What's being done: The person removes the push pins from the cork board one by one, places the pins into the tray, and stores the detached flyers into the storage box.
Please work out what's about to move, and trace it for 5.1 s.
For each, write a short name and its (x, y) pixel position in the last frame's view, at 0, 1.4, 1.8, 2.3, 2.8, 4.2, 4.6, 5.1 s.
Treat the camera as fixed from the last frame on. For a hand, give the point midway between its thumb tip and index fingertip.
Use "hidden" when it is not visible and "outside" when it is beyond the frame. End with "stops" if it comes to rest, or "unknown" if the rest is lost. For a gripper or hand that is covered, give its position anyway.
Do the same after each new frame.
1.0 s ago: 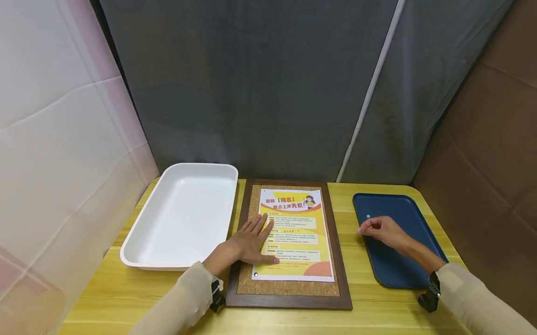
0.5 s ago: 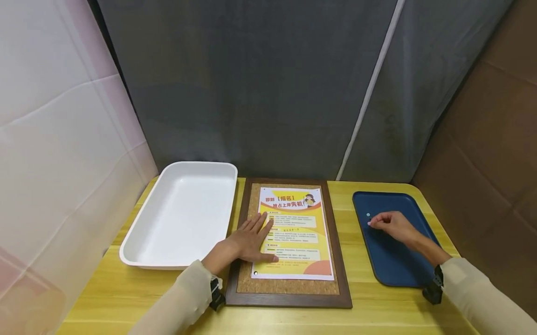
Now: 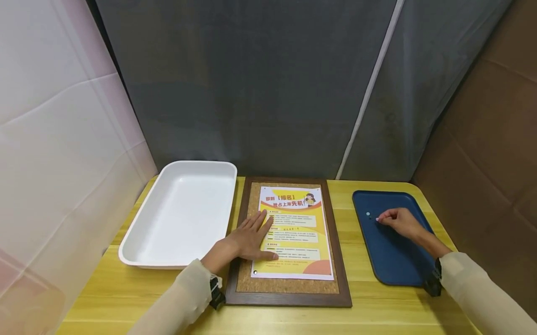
right hand: (366, 221) (365, 222) (364, 219) (353, 217) (339, 218) (281, 249) (265, 262) (253, 269)

